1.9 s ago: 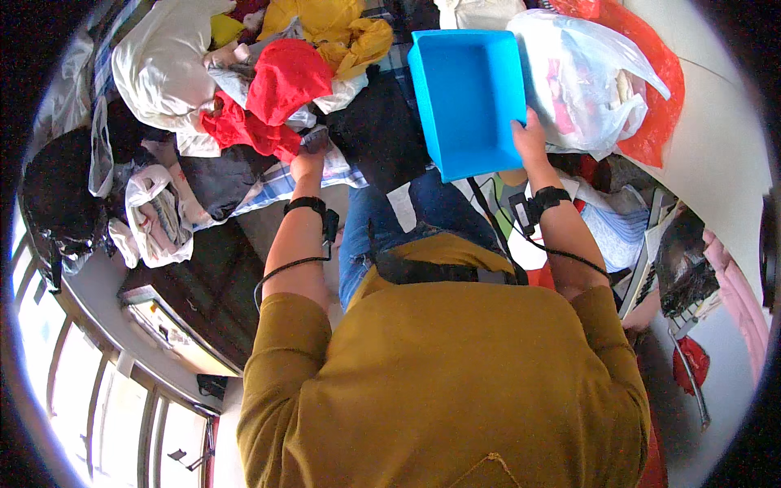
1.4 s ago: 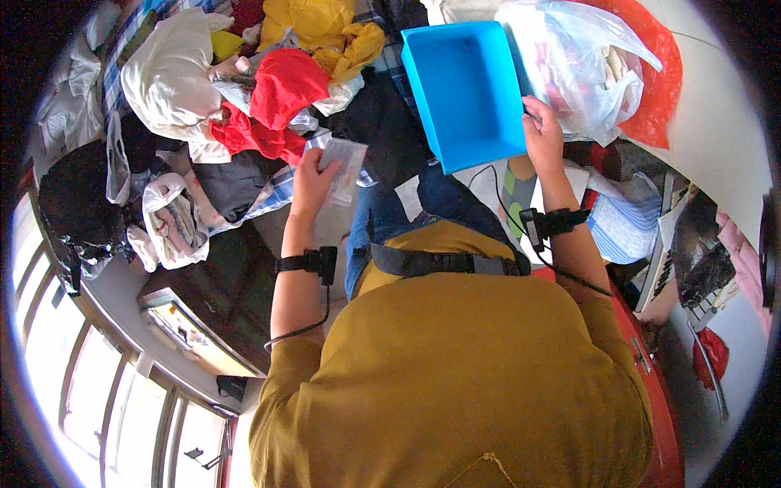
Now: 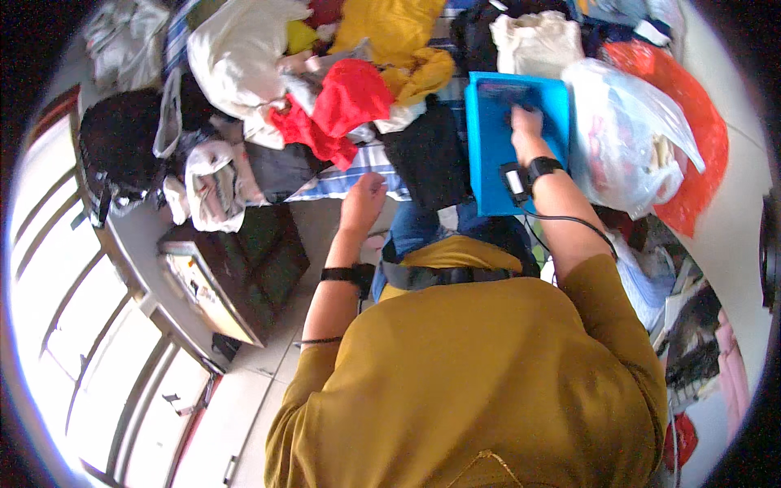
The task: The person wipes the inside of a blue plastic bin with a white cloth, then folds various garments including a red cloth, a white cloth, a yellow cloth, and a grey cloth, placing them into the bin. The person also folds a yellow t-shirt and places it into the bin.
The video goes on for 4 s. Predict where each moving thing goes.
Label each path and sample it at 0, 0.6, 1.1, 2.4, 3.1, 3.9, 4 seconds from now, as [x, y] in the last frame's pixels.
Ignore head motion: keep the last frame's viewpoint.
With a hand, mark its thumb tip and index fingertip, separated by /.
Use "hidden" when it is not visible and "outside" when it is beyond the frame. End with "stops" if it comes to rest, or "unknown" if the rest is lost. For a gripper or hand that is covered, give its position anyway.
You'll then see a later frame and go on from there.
red underwear: [353, 95] [353, 96] [353, 80] [510, 164] [520, 162] [517, 176] [517, 176]
red underwear: [312, 134] [312, 134] [312, 134] [312, 134] [312, 134] [288, 180] [278, 196]
left hand: [384, 188]/[380, 182] [343, 133]/[323, 123] [354, 96]/[340, 78] [348, 194]/[351, 190] [351, 196]/[353, 193] [268, 173]/[276, 164] [260, 189]/[270, 179]
right hand: [510, 102]/[518, 100] [524, 108]/[517, 105] [565, 180]/[557, 168] [538, 159]/[538, 155] [517, 167]/[520, 163] [488, 186]/[486, 171] [473, 195]/[468, 175]

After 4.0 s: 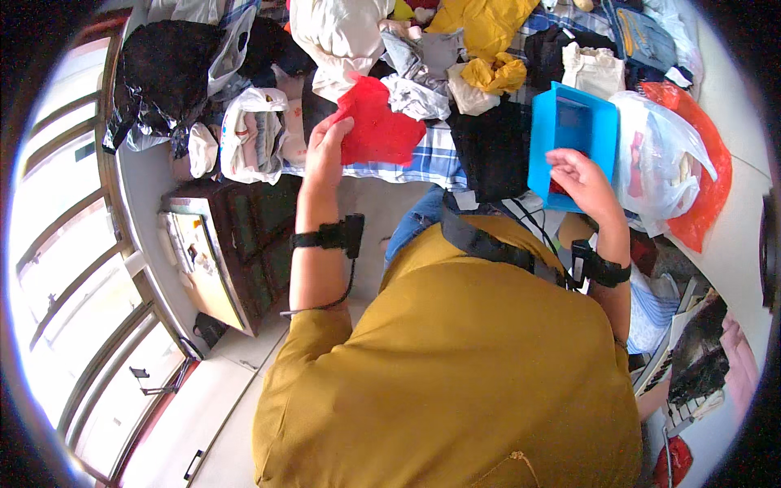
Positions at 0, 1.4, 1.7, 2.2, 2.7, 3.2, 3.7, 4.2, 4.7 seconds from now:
red underwear: [377, 124] [636, 152] [645, 174] [587, 151] [599, 192] [612, 173] [608, 157] [592, 171] [581, 177]
left hand: [348, 118]/[359, 114] [625, 98]/[623, 49] [604, 167]/[615, 140] [592, 137]/[573, 138] [592, 174]/[602, 150] [608, 155]/[598, 142] [507, 116]/[505, 119] [374, 165]/[378, 167] [372, 171]/[375, 174]
right hand: [553, 172]/[548, 156] [698, 164]/[686, 138] [685, 156]/[666, 143] [645, 176]/[646, 155] [613, 178]/[603, 153] [635, 158]/[626, 136] [607, 164]/[617, 153] [600, 161]/[602, 157] [569, 148]/[572, 147]

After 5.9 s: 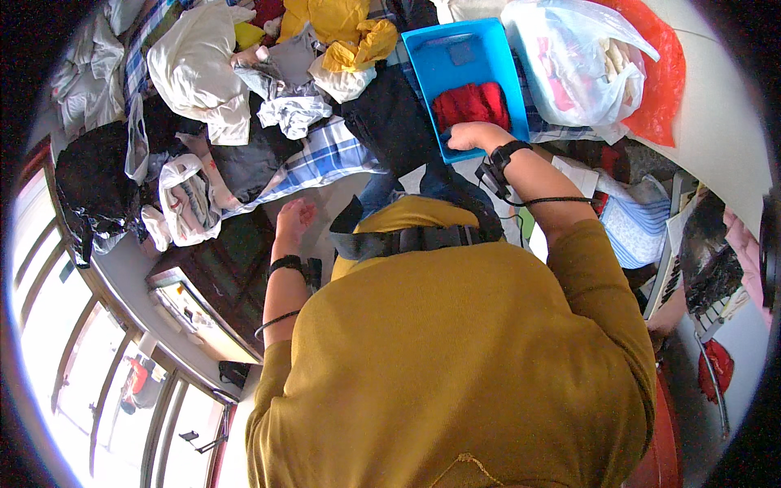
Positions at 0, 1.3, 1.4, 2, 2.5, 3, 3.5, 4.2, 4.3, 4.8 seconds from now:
grey and pink underwear: [255, 71] [264, 67] [261, 65] [428, 85] [462, 69] [508, 100] [485, 108] [486, 118] stops
cream underwear: [342, 81] [342, 81] [342, 81] [342, 81] [342, 81] [342, 81] [342, 81] [342, 81] [342, 81] [347, 55]
left hand: [300, 199]/[304, 199] [270, 84]/[261, 86] [256, 84]/[258, 78] [378, 65]/[400, 59] [458, 64]/[448, 48] [491, 118]/[495, 109] [470, 145]/[476, 143] [298, 103]/[293, 99] [324, 98]/[314, 84] [325, 58]/[325, 57]
right hand: [452, 144]/[454, 144] [483, 120]/[483, 109] [479, 115]/[475, 100] [477, 68]/[465, 39] [554, 107]/[539, 95] [561, 183]/[554, 177] [505, 128]/[501, 119] [501, 111]/[508, 102] [507, 118]/[513, 110] [510, 154]/[514, 142]

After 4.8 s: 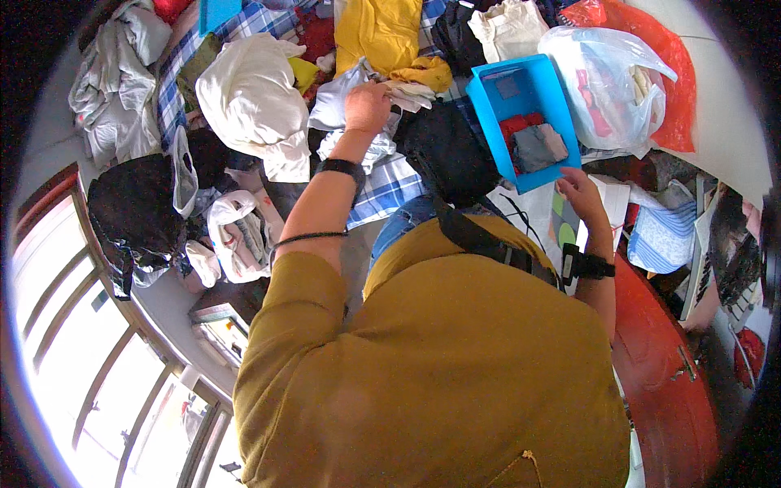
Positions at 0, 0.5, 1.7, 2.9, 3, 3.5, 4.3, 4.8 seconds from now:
cream underwear: [409, 94] [430, 78] [447, 80] [577, 116] [541, 99] [504, 98] [604, 150] [571, 128]
pale pinkish-white underwear: hidden [423, 103] [601, 127] [565, 162] [571, 150] [580, 160] [596, 216] [610, 216]
left hand: [384, 96]/[383, 94] [388, 86]/[399, 72] [393, 88]/[410, 53] [542, 126]/[537, 118] [493, 94]/[509, 82] [403, 83]/[453, 46] [562, 157]/[550, 114] [528, 117]/[550, 112]
right hand: [560, 181]/[562, 169] [516, 114]/[476, 115] [638, 139]/[626, 102] [632, 115]/[592, 93] [637, 117]/[601, 97] [643, 119]/[609, 101] [652, 137]/[606, 119] [663, 148]/[620, 123]

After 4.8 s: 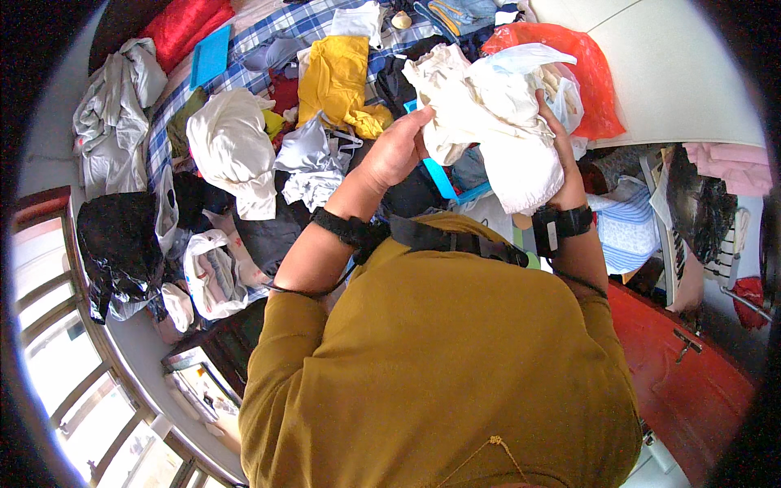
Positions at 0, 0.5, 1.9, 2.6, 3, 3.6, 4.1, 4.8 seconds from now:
cream underwear: [461, 104] [437, 96] [483, 110] [462, 121] [546, 115] [473, 151] [464, 176] [456, 173]
pale pinkish-white underwear: [522, 168] [524, 167] [530, 172] [527, 177] [544, 170] [520, 192] [540, 240] [535, 238]
left hand: [429, 107]/[453, 106] [388, 83]/[415, 69] [436, 87]/[455, 101] [431, 120]/[439, 85] [540, 130]/[535, 83] [470, 149]/[465, 142] [467, 164]/[465, 161] [446, 194]/[458, 192]
right hand: [541, 91]/[505, 92] [544, 96]/[513, 93] [534, 104]/[512, 90] [514, 131]/[505, 127] [549, 117]/[534, 109] [508, 160]/[501, 156] [548, 208]/[538, 203] [542, 208]/[535, 202]

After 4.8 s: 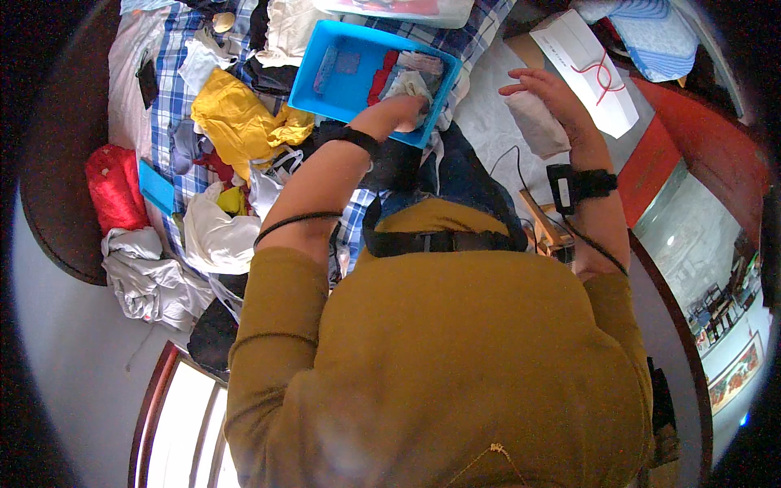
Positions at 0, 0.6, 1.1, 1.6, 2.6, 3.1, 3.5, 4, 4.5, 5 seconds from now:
cream underwear: [408, 93] [416, 106] hidden hidden hidden [381, 118] [381, 118] [381, 118] hidden hidden
pale pinkish-white underwear: [537, 122] [534, 103] [466, 85] [401, 87] [406, 70] [395, 84] [395, 84] [395, 84] [395, 84] hidden
lavender-grey bra: [271, 185] [271, 185] [271, 185] [271, 185] [271, 185] [271, 185] [236, 192] [228, 314] [244, 240] [239, 276]
white patterned cloth: [295, 224] [295, 224] [295, 224] [295, 224] [295, 224] [295, 224] [295, 224] [299, 219] [261, 257] [264, 267]
left hand: [414, 123]/[427, 108] [418, 101]/[419, 91] [420, 66]/[448, 71] [385, 78]/[383, 72] [436, 95]/[438, 84] [293, 202]/[265, 194] [243, 203]/[239, 206] [250, 320]/[236, 322] [263, 250]/[250, 248] [285, 253]/[298, 232]
right hand: [522, 82]/[511, 73] [536, 55]/[509, 52] [473, 33]/[450, 31] [503, 77]/[496, 76] [437, 82]/[430, 79] [407, 123]/[401, 118] [345, 194]/[342, 183] [316, 197]/[304, 190] [289, 237]/[293, 232] [300, 258]/[266, 235]

